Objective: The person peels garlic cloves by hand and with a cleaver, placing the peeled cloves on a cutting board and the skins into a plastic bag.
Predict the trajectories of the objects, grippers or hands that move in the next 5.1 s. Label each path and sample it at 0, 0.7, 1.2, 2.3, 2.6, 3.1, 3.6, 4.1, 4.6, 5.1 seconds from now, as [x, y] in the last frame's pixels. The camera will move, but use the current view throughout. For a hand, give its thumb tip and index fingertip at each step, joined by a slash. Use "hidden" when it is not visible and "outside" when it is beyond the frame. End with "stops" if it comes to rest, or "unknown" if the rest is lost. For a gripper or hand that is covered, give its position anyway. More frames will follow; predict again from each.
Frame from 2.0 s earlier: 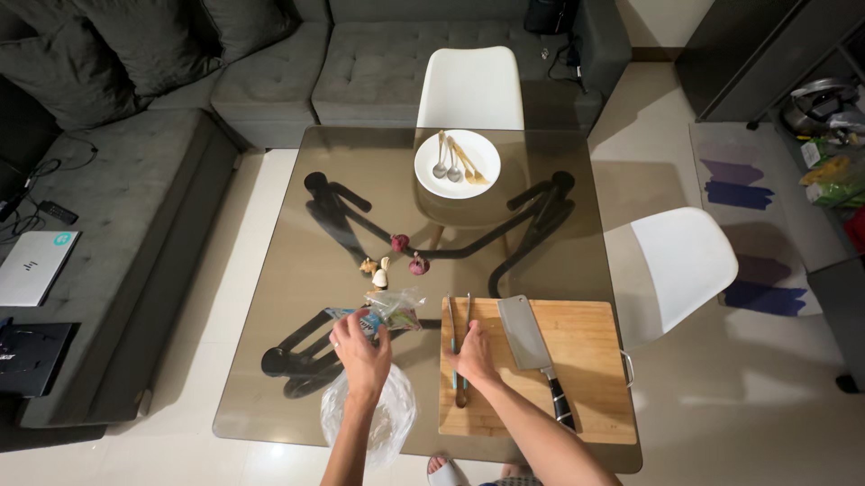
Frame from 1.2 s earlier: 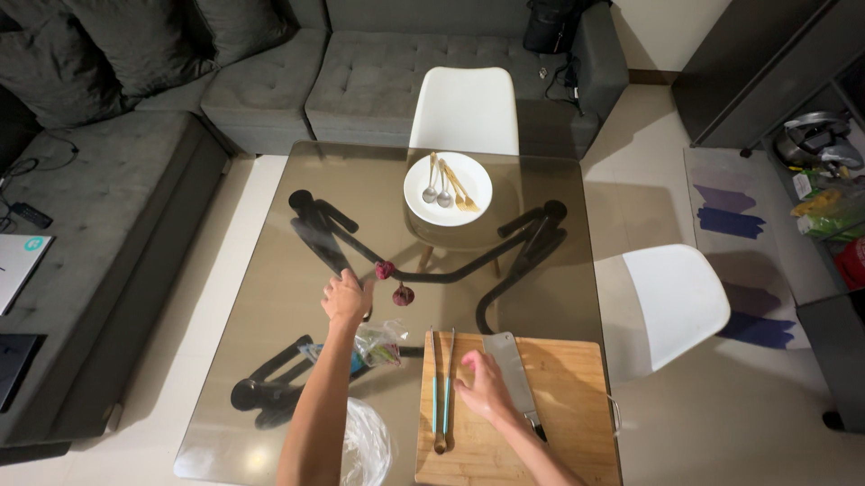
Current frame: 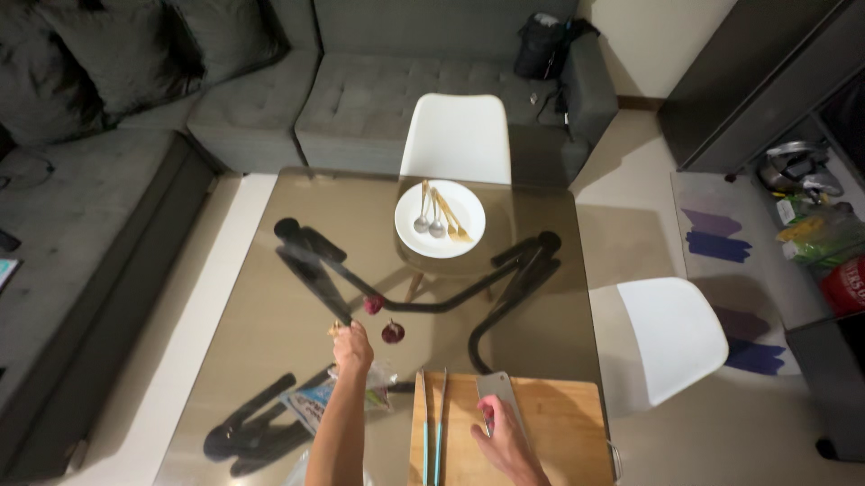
bunch of garlic cloves: [339, 328] [418, 357] [471, 417] [444, 430] [444, 434] [453, 432] [467, 420] [474, 422] [478, 419] [481, 423]
left hand: [361, 328]/[356, 322] [411, 352]/[408, 344] [459, 410]/[468, 402] [437, 430]/[435, 416] [446, 434]/[441, 417] [462, 432]/[447, 419] [467, 423]/[459, 410] [480, 429]/[468, 414] [474, 425]/[467, 411] [481, 432]/[467, 405]
right hand: [473, 428]/[481, 409] [465, 406]/[469, 399] [477, 417]/[474, 408] [484, 426]/[484, 420] [475, 430]/[476, 421] [469, 407]/[470, 402] [474, 413]/[467, 409] [477, 418]/[472, 406] [482, 419]/[477, 406] [486, 426]/[479, 409]

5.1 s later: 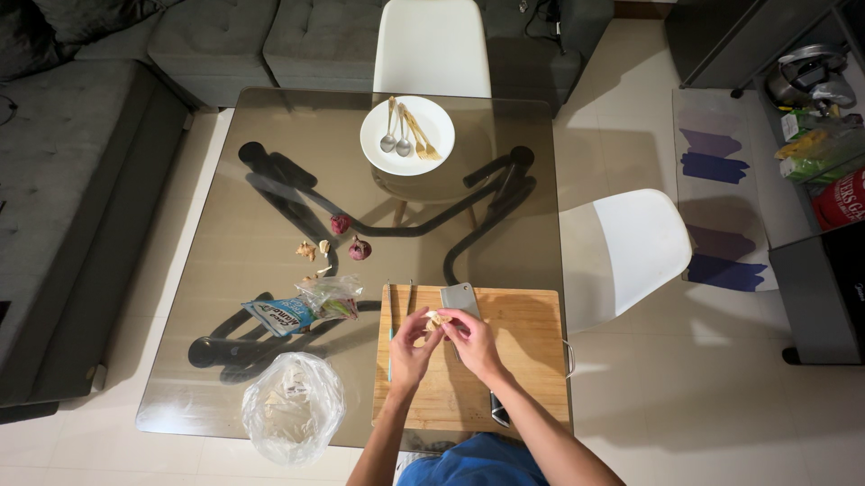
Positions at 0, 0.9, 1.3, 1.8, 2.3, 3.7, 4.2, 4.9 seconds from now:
bunch of garlic cloves: [435, 320] [435, 332] [433, 331] [426, 328] [415, 328] [428, 333] stops
left hand: [440, 330]/[428, 309] [443, 337]/[437, 328] [441, 334]/[433, 327] [426, 332]/[423, 324] [414, 330]/[410, 323] [436, 339]/[431, 331] [435, 341]/[430, 336] [428, 338]/[425, 328]
right hand: [444, 326]/[439, 312] [443, 332]/[438, 324] [444, 328]/[439, 322] [444, 326]/[438, 321] [446, 330]/[444, 328] [433, 333]/[429, 333] stops

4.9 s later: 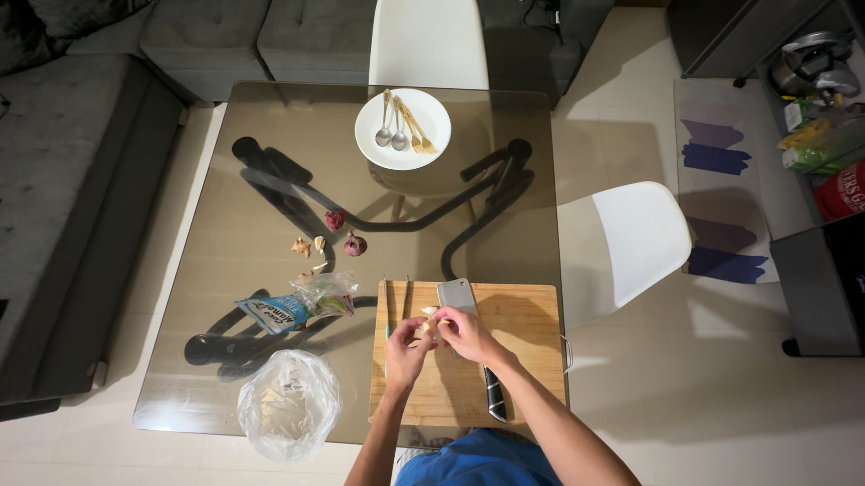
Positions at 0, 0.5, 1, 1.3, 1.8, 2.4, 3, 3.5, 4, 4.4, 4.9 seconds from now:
steel cleaver with black handle: [462, 320] [462, 320] [462, 320] [464, 325] [477, 320] [496, 311] [494, 346] [491, 346] [486, 336] [488, 337] [516, 317]
left hand: [430, 331]/[427, 321] [423, 328]/[419, 320] [426, 341]/[425, 328] [430, 342]/[428, 324] [431, 308]/[434, 302] [455, 328]/[455, 323] [481, 311]/[481, 299] [487, 297]/[484, 288] [486, 297]/[482, 284] [485, 295]/[485, 280] [464, 311]/[455, 303]
right hand: [440, 325]/[436, 322] [442, 327]/[437, 317] [444, 347]/[434, 309] [466, 362]/[478, 325] [497, 357]/[506, 348] [525, 333]/[529, 338] [512, 357]/[514, 367] [506, 358]/[515, 370] [503, 355]/[510, 376] [508, 354]/[515, 370] [538, 344]/[537, 367]

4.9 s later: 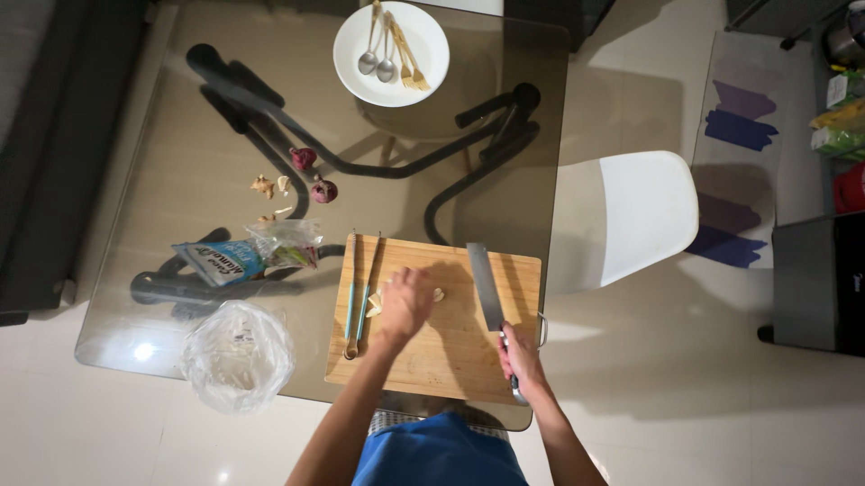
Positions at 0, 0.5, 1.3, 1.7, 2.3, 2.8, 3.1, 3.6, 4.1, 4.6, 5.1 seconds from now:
steel cleaver with black handle: [487, 294] [474, 299] [477, 300] [476, 301] [475, 301] [465, 303] [457, 322] [457, 318] [456, 313] [479, 292] [479, 292]
left hand: [431, 284]/[423, 274] [441, 303]/[434, 297] [435, 301]/[429, 298] [433, 300]/[432, 298] [431, 300]/[431, 296] [424, 277]/[421, 272] [469, 261]/[466, 256] [464, 268]/[462, 254] [469, 267]/[467, 255] [437, 261]/[436, 260] [442, 305]/[439, 300]
right hand: [506, 324]/[502, 347] [500, 324]/[505, 338] [500, 329]/[506, 330] [500, 329]/[506, 330] [498, 330]/[504, 332] [489, 331]/[496, 329] [473, 339]/[483, 337] [474, 340]/[485, 346] [469, 336]/[484, 334] [499, 321]/[495, 326] [503, 322]/[512, 317]

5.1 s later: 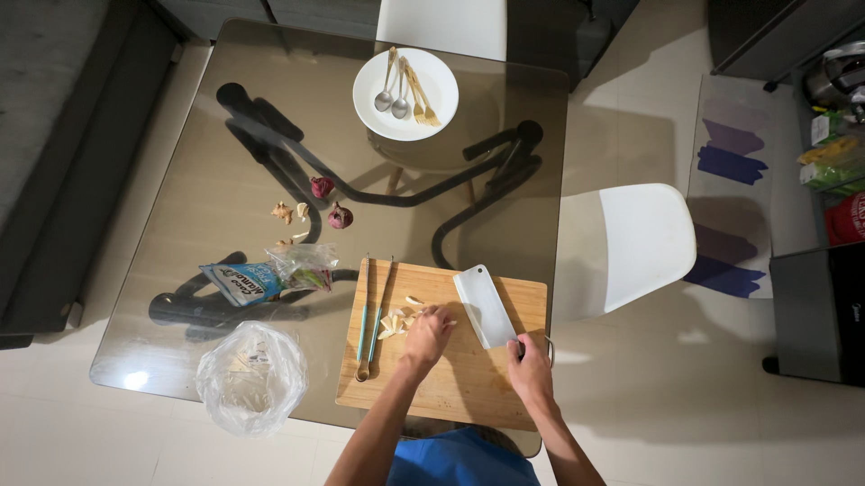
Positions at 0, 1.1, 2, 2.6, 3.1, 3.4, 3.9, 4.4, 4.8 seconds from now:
steel cleaver with black handle: [487, 312] [466, 319] stops
plump garlic clove: [447, 319] [358, 330] [253, 360] [259, 351] [253, 348] [262, 346] stops
left hand: [450, 325]/[448, 321] [359, 331]/[358, 334] [264, 358]/[263, 361] [277, 352]/[276, 361] [263, 351]/[259, 351] [267, 349]/[266, 346] [274, 355]/[269, 350] stops
right hand: [510, 342]/[518, 338] [374, 331]/[369, 324] [277, 350]/[273, 342] [277, 343]/[273, 339] [279, 340]/[278, 335] [287, 337]/[286, 332] [290, 335]/[285, 332] [288, 340]/[287, 336] [287, 345]/[287, 341]

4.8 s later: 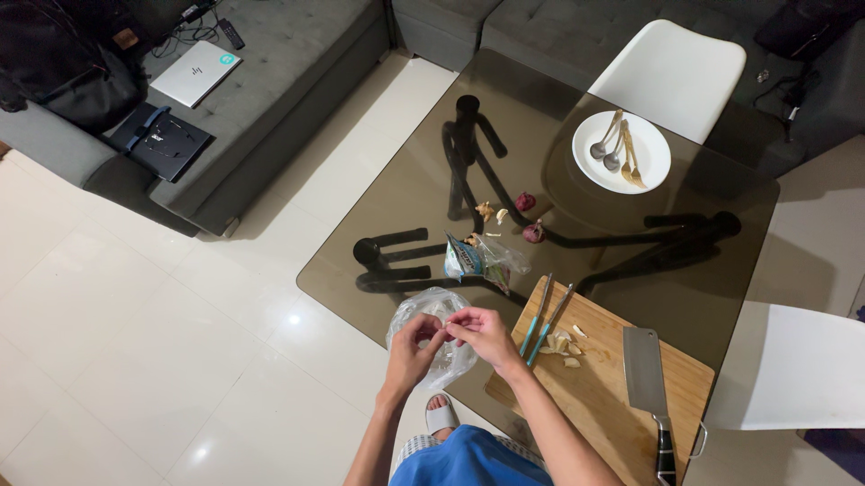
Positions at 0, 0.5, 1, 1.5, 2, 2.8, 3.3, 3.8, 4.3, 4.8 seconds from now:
steel cleaver with black handle: [645, 379] [645, 379] [645, 379] [645, 379] [645, 379] [645, 379] [645, 379] [651, 384] [685, 379] [680, 422]
plump garlic clove: [445, 325] [443, 320] [447, 324] [451, 318] [458, 320] [595, 328] [596, 343] [588, 334] stops
slender garlic clove: [578, 331] [578, 331] [578, 331] [578, 331] [578, 331] [578, 331] [591, 357] [604, 383] [610, 399] [620, 398]
left hand: [446, 330]/[441, 329] [446, 330]/[442, 327] [445, 331]/[442, 332] [442, 329]/[438, 326] [441, 335]/[433, 328] [543, 352]/[543, 341] [560, 330]/[556, 323] [599, 390]/[597, 385] [603, 405]/[600, 400] [608, 376]/[612, 375]
right hand: [450, 328]/[448, 324] [449, 321]/[444, 318] [452, 330]/[443, 320] [457, 316]/[454, 316] [466, 315]/[462, 318] [604, 330]/[605, 328] [616, 363]/[629, 350] [632, 435]/[647, 432] [656, 421]/[669, 427] [667, 465]/[658, 470]

